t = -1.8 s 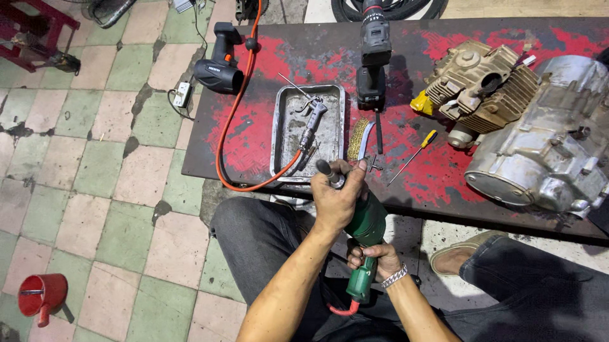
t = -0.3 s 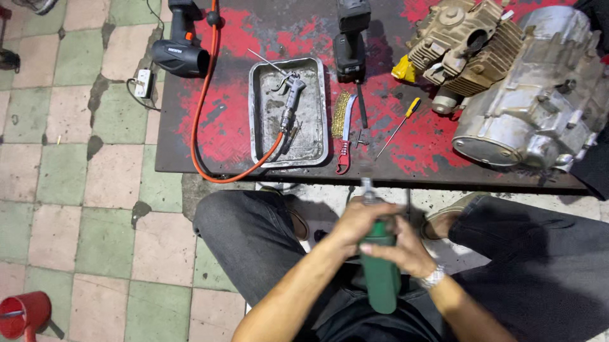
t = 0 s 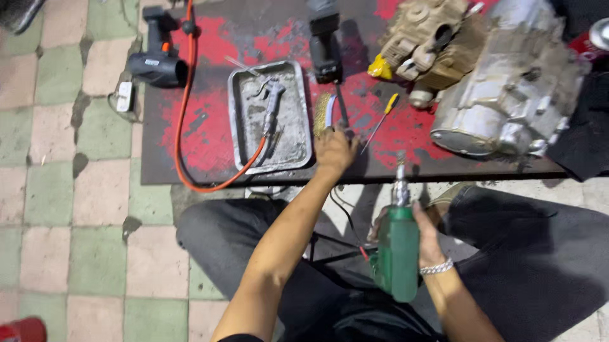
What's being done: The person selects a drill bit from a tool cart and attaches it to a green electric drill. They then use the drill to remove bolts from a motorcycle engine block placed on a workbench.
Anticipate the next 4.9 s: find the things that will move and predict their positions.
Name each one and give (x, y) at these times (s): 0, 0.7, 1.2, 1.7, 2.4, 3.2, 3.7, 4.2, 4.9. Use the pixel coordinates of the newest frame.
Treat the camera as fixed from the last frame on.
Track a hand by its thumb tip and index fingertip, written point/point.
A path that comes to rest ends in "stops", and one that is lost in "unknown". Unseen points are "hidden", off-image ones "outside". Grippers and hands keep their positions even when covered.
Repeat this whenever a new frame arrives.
green electric drill: (399, 245) (401, 271) (403, 274) (388, 276) (383, 277) (370, 271) (371, 273) stops
metal chuck key: (349, 140) (356, 178) (395, 216) (387, 222) hidden hidden (318, 222) (348, 239) (353, 239)
left hand: (357, 140)/(335, 122) (365, 180)/(354, 174) (398, 220)/(396, 219) (388, 228)/(380, 225) (351, 243)/(362, 224) (341, 244)/(341, 229) (320, 232)/(318, 221) (354, 250)/(341, 247) (362, 252)/(347, 256)
right hand: (417, 203)/(383, 215) (422, 222)/(393, 222) (431, 229)/(397, 226) (412, 230)/(377, 233) (391, 246)/(363, 246) (370, 233)/(364, 241) (375, 248)/(356, 244) (370, 247)/(363, 239) (373, 248)/(360, 240)

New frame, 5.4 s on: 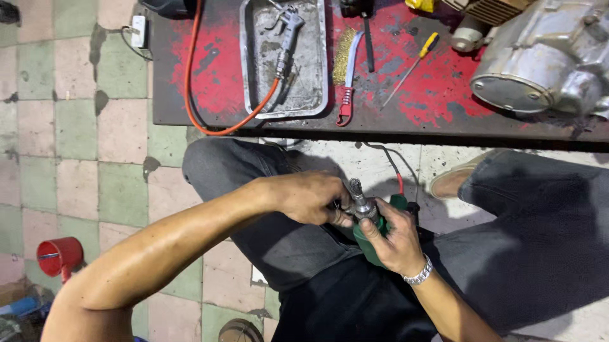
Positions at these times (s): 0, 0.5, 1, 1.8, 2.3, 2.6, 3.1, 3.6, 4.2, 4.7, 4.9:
green electric drill: (373, 233) (378, 233) (373, 234) (373, 224) (381, 206) (383, 224) (420, 210) (433, 190) (537, 193) (589, 184) (580, 195)
metal chuck key: (341, 206) hidden hidden hidden hidden hidden (299, 71) (299, 60) stops
left hand: (348, 227)/(344, 212) (359, 243)/(335, 225) (349, 235)/(334, 220) (351, 238)/(332, 225) (350, 233)/(336, 213) (361, 210)/(340, 205) (304, 71)/(291, 73) (424, 190)/(426, 144) (548, 228)/(528, 125) (481, 231)/(534, 177) (471, 236)/(518, 189)
right hand: (361, 223)/(363, 207) (370, 212)/(365, 207) (360, 231)/(362, 210) (360, 217)/(364, 207) (361, 205)/(365, 193) (377, 180)/(370, 185) (471, 160)/(435, 167) (520, 117)/(475, 127) (530, 224)/(517, 165) outside/(573, 154) outside/(561, 160)

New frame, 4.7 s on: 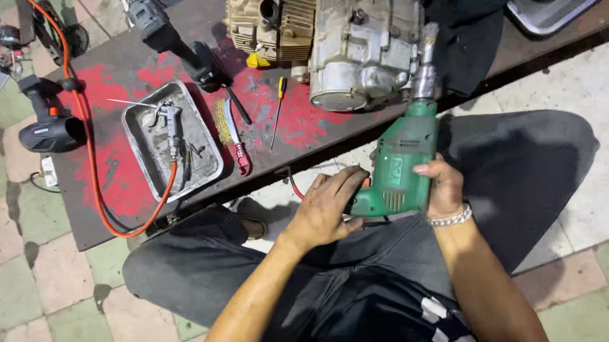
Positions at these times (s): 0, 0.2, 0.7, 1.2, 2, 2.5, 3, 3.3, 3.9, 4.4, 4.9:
green electric drill: (403, 166) (405, 175) (400, 186) (387, 174) (312, 138) (352, 140) (372, 144) (380, 146) (383, 145) (369, 149) (364, 149)
left hand: (362, 228)/(365, 176) (359, 235)/(367, 188) (361, 232)/(368, 207) (366, 237)/(358, 183) (326, 178)/(316, 172) (360, 182)/(325, 143) (352, 187)/(353, 160) (369, 223)/(355, 181) (375, 195)/(354, 174) (366, 207)/(345, 174) (352, 201)/(332, 176)
right hand: (422, 173)/(394, 149) (424, 175)/(390, 155) (419, 184)/(387, 160) (402, 155)/(379, 152) (348, 103)/(335, 110) (370, 86)/(334, 106) (383, 93)/(351, 105) (398, 88)/(355, 97) (394, 87)/(352, 107) (383, 97)/(347, 109) (381, 100)/(350, 112)

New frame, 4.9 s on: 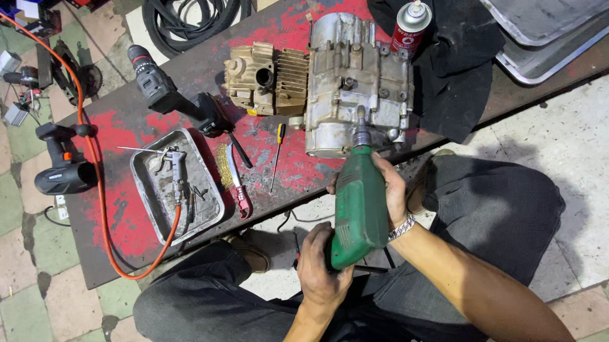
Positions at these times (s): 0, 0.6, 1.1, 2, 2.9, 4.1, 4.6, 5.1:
green electric drill: (361, 204) (360, 206) (362, 205) (370, 207) (375, 205) (368, 203) (310, 201) (285, 171)
left hand: (350, 254)/(329, 232) (362, 257)/(326, 217) (365, 253)/(326, 219) (373, 259)/(335, 217) (368, 275)/(338, 230) (358, 282)/(326, 247) (333, 246)/(278, 195) (303, 206)/(262, 168)
right hand: (376, 155)/(346, 166) (372, 156)/(340, 167) (377, 154)/(342, 165) (392, 152)/(347, 168) (397, 149)/(352, 168) (389, 146)/(347, 161) (320, 153)/(301, 166) (294, 136)/(283, 146)

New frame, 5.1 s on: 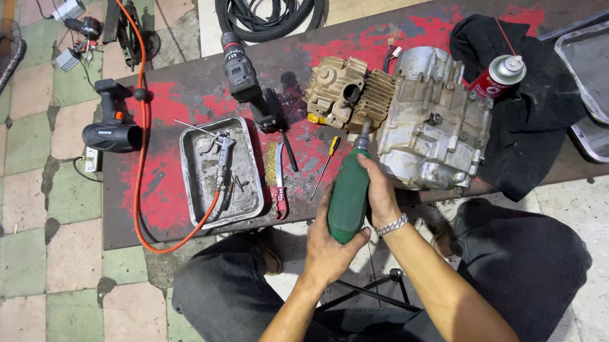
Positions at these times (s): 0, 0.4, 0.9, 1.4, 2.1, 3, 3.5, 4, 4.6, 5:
green electric drill: (349, 193) (344, 194) (355, 193) (355, 180) (361, 184) (372, 168) (374, 135) (352, 140) (363, 147) (370, 136)
left hand: (368, 235)/(329, 185) (369, 227)/(329, 183) (377, 227)/(336, 184) (381, 214)/(338, 169) (381, 221)/(340, 172) (393, 206)/(352, 153) (397, 175)/(356, 126) (367, 177)/(353, 149) (376, 191)/(351, 139) (386, 178)/(356, 125)
right hand: (363, 158)/(348, 164) (357, 158)/(343, 166) (365, 156)/(354, 163) (370, 141)/(354, 149) (370, 146)/(355, 154) (389, 130)/(373, 137) (392, 97)/(377, 103) (373, 102)/(365, 111) (387, 113)/(371, 120) (394, 104)/(377, 110)

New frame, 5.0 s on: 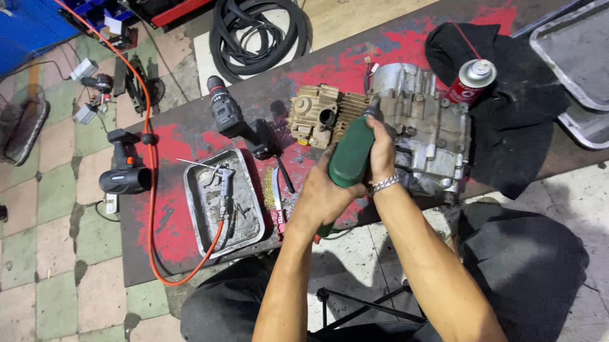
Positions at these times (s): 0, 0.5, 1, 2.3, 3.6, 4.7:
green electric drill: (351, 153) (353, 160) (387, 184) (392, 168) (356, 171) (347, 179)
left hand: (364, 193)/(334, 145) (372, 198)/(331, 149) (372, 252)/(359, 205) (389, 156)/(358, 154) (363, 133)/(366, 160) (359, 142)/(359, 168)
right hand: (374, 119)/(359, 126) (376, 124)/(360, 128) (404, 134)/(368, 143) (392, 149)/(397, 152) (370, 141)/(370, 167) (365, 154)/(362, 171)

